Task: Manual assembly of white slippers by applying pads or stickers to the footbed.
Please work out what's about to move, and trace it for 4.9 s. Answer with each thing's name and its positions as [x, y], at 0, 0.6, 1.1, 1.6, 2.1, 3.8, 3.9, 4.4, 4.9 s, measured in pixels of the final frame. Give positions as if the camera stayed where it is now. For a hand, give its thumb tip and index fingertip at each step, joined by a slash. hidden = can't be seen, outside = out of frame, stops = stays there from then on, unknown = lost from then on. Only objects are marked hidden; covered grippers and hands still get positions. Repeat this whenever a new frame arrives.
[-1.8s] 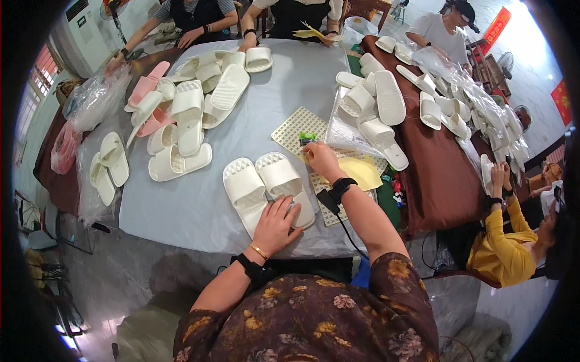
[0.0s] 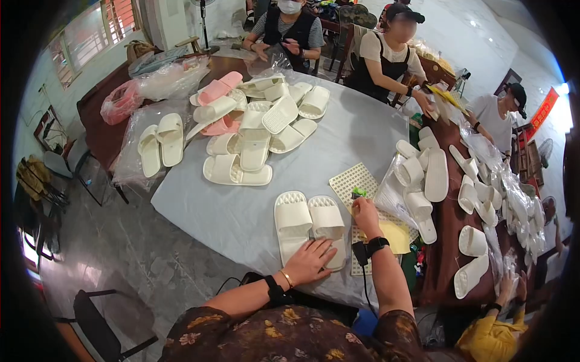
pair of white slippers: [309, 230] [309, 230] [309, 230] [309, 230] [309, 230] [309, 230] [309, 228] [292, 225] [276, 121]
left hand: [331, 271]/[335, 249] [328, 269]/[333, 249] [327, 269]/[332, 249] [326, 269]/[332, 248] [327, 268]/[328, 247] [318, 256]/[317, 239] [321, 252]/[317, 234] [317, 239]/[300, 229] [282, 162]/[279, 139]
right hand: [356, 207]/[356, 204] [355, 206]/[353, 202] [354, 206]/[352, 204] [354, 207]/[351, 204] [352, 225]/[352, 219] [343, 264]/[343, 261] [340, 268]/[339, 267] [341, 268]/[339, 266] [366, 258]/[363, 254]

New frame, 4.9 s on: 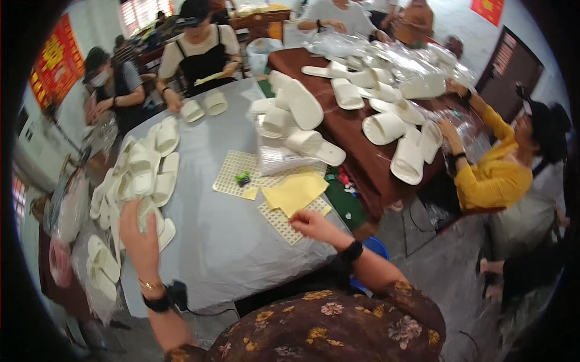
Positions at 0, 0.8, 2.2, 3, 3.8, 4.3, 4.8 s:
pair of white slippers: [397, 145] [389, 135] [236, 249] [226, 245] stops
yellow backing sheets: [295, 193] [295, 193] [295, 193] [295, 193] [295, 193] [289, 195] [283, 197]
left hand: [152, 218]/[138, 204] [349, 340]/[368, 333] [227, 262]/[201, 250] [259, 257]/[253, 243] [263, 260]/[250, 243] stops
right hand: [293, 224]/[289, 222] [393, 127]/[403, 113] [281, 235]/[275, 222] [258, 226]/[252, 213] [328, 192]/[328, 183] [327, 194]/[326, 191] [301, 178]/[299, 175]

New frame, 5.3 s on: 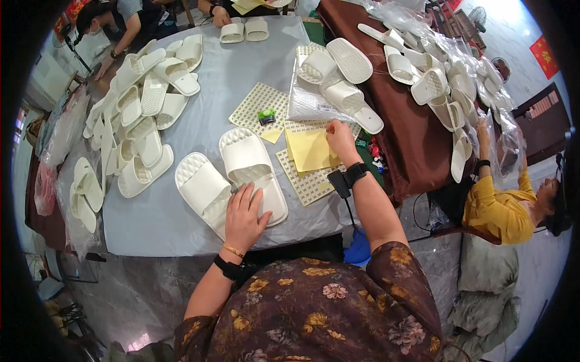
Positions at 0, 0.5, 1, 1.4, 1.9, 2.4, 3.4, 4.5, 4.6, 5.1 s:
right hand: [328, 135]/[329, 130] [329, 135]/[330, 129] [329, 135]/[330, 129] [329, 134]/[330, 128] [336, 134]/[338, 125] [269, 188]/[265, 189] [275, 189]/[272, 184] [283, 189]/[280, 183] stops

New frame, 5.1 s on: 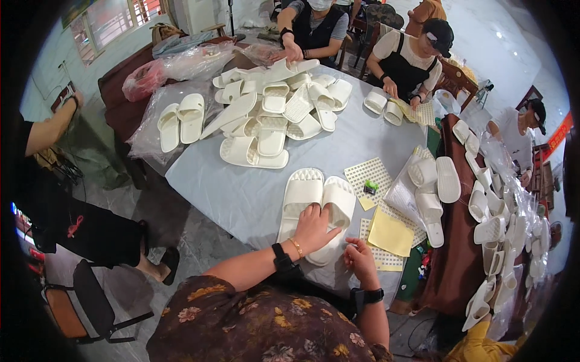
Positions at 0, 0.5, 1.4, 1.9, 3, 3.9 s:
pair of white slippers: [316, 214] [292, 113] [275, 96] stops
pair of white slippers: hidden hidden [488, 260] [488, 260] [472, 232] [389, 208]
left hand: [339, 228]/[327, 209] [310, 121]/[292, 103] [303, 158]/[300, 141] [313, 215]/[318, 210] [301, 242]/[303, 238] [286, 222]/[289, 214]
right hand: [348, 247]/[347, 240] [348, 247]/[346, 241] [344, 249]/[343, 245] [375, 249]/[373, 241] [472, 232]/[471, 234] [408, 210]/[408, 206]

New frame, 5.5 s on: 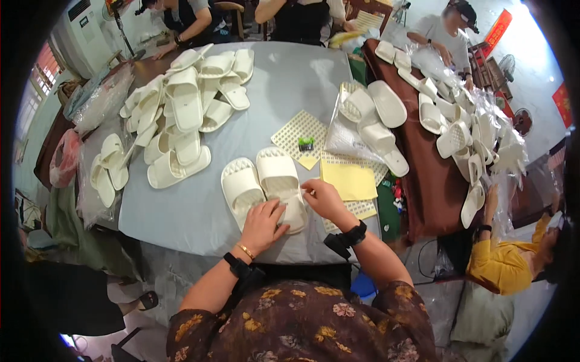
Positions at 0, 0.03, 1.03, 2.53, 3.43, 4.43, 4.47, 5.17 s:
left hand: [286, 226]/[283, 205] [286, 226]/[283, 205] [284, 223]/[279, 201] [286, 223]/[281, 203] [293, 222]/[289, 199] [290, 224]/[286, 201] [289, 224]/[286, 201] [270, 214]/[262, 198]
right hand: [305, 194]/[303, 188] [309, 192]/[307, 186] [287, 198]/[288, 196] [289, 193]/[292, 191] [303, 203]/[303, 201] [300, 205]/[301, 202] stops

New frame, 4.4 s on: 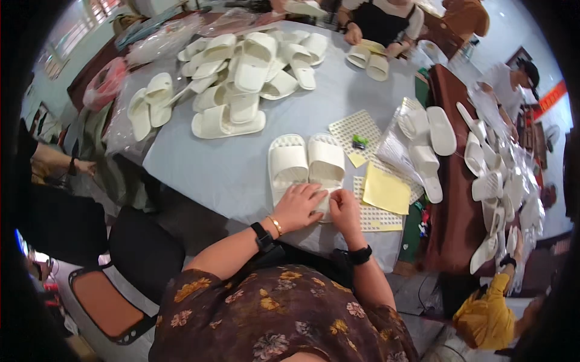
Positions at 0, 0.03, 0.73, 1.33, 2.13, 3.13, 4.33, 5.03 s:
pair of white slippers: [306, 176] [306, 176] [306, 176] [306, 176] [308, 176] [261, 66] [271, 75] [271, 75]
pair of white slippers: [485, 244] [485, 244] [485, 244] [485, 244] [485, 244] [485, 244] [503, 236] [510, 225]
left hand: [321, 215]/[326, 192] [321, 215]/[325, 192] [307, 199]/[305, 181] [320, 192]/[315, 171] [325, 190]/[317, 168] [275, 100]/[269, 79] [307, 218]/[310, 198] [309, 218]/[310, 198]
right hand: [336, 201]/[337, 197] [334, 200]/[336, 197] [332, 201]/[333, 197] [333, 199]/[335, 196] [334, 199]/[336, 196] [344, 192]/[343, 190] [488, 254]/[501, 264] [503, 247]/[521, 255]

